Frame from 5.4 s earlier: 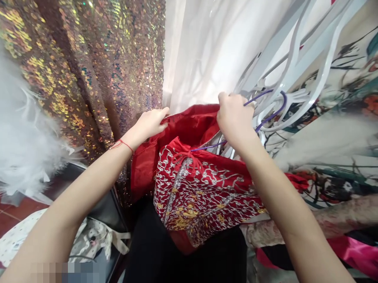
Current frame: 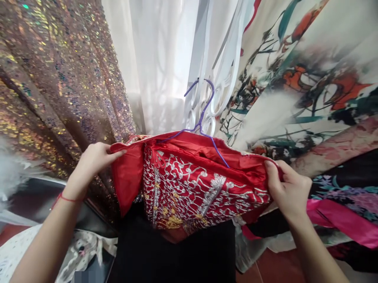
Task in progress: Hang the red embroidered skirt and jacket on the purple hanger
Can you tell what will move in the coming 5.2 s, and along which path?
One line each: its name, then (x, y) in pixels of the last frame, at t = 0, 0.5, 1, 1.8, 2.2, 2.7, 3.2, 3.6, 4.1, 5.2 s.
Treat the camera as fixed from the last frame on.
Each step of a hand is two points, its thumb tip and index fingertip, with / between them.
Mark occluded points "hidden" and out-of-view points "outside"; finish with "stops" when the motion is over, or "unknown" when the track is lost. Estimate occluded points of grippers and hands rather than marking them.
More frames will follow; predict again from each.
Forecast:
red embroidered jacket: (186, 142) (205, 142) (193, 145) (197, 146) (190, 151) (186, 179) (188, 178) (188, 173) (197, 177) (185, 180)
left hand: (125, 152)/(120, 153) (129, 128)/(128, 128) (139, 145)/(129, 151) (172, 145)/(162, 132) (168, 149)/(158, 146) (165, 149)/(148, 156) (166, 152)/(153, 149) (205, 202)/(195, 187) (193, 195)/(194, 192) (180, 212)/(171, 216)
right hand: (265, 162)/(264, 173) (316, 183)/(317, 194) (292, 242)/(289, 249) (232, 188)/(241, 204) (233, 169)/(232, 170) (282, 178)/(270, 187) (201, 190)/(202, 194) (250, 182)/(252, 172) (302, 213)/(305, 219) (240, 197)/(242, 198)

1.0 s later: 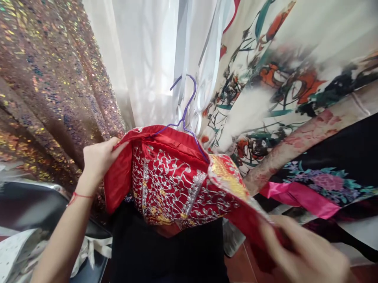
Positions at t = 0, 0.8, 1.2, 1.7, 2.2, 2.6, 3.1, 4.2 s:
red embroidered jacket: (180, 141) (184, 142) (178, 147) (174, 174) (177, 173) (178, 168) (186, 172) (176, 176)
left hand: (126, 143)/(116, 150) (160, 142)/(149, 129) (156, 146)/(147, 143) (154, 147)/(136, 154) (154, 149)/(141, 147) (194, 195)/(185, 182) (184, 190)/(185, 187) (172, 208)/(163, 213)
right hand: (265, 221)/(263, 228) (217, 179)/(225, 193) (219, 162)/(218, 163) (258, 167)/(248, 176) (189, 184)/(190, 187) (234, 173)/(236, 165) (275, 196)/(278, 202) (225, 188)/(227, 189)

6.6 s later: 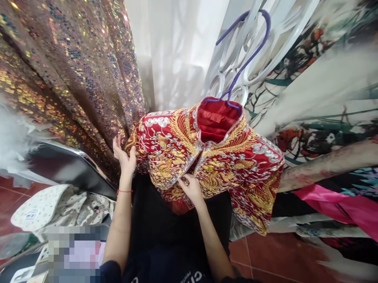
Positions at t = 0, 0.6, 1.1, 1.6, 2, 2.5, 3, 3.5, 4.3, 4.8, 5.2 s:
red embroidered jacket: (198, 161) (191, 158) (201, 159) (204, 159) (205, 161) (210, 156) (197, 155) (198, 156) stops
left hand: (134, 147)/(117, 136) (100, 136)/(104, 140) (140, 148)/(137, 148) (185, 141)/(180, 125) (208, 141)/(198, 131) (216, 116)/(209, 114) (164, 178)/(160, 175) (170, 184)/(171, 184) (172, 187)/(171, 185) (181, 199)/(181, 195) (184, 194)/(184, 190)
right hand: (178, 178)/(179, 181) (161, 211)/(157, 206) (190, 178)/(189, 184) (225, 156)/(226, 138) (227, 145)/(218, 134) (233, 129)/(224, 125) (190, 189)/(188, 191) (189, 190)/(187, 189) (186, 197)/(184, 196) (185, 203)/(187, 195) (187, 202)/(190, 192)

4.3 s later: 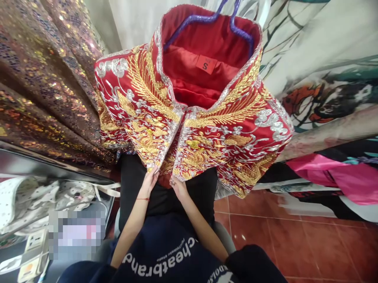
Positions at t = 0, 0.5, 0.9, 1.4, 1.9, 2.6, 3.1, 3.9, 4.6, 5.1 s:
left hand: (159, 166)/(157, 164) (168, 178)/(167, 174) (170, 174)/(170, 169) (171, 172)/(171, 168) (171, 174)/(170, 170) (172, 175)/(171, 170) (171, 175)/(167, 169) (171, 176)/(169, 177) (171, 177)/(170, 173) (172, 179)/(170, 176)
right hand: (174, 173)/(171, 173) (172, 181)/(174, 172) (173, 181)/(176, 170) (173, 180)/(176, 170) (173, 180)/(177, 171) (175, 180)/(178, 170) (174, 177)/(179, 167) (174, 180)/(170, 185) (174, 178)/(173, 183) (173, 178)/(174, 183)

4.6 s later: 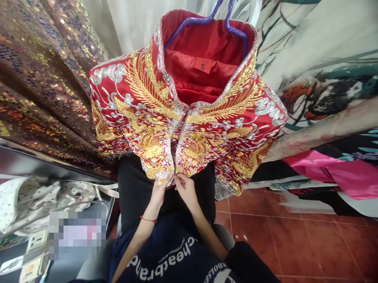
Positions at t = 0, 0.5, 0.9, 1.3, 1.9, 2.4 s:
left hand: (171, 176)/(170, 172) (172, 178)/(170, 175) (173, 180)/(171, 178) (172, 179)/(169, 186) (173, 164)/(175, 164) (175, 161)/(176, 160)
right hand: (174, 177)/(173, 182) (173, 177)/(174, 182) (175, 173)/(174, 179) (176, 160)/(174, 165) (174, 160)/(171, 163) (181, 136)/(174, 136)

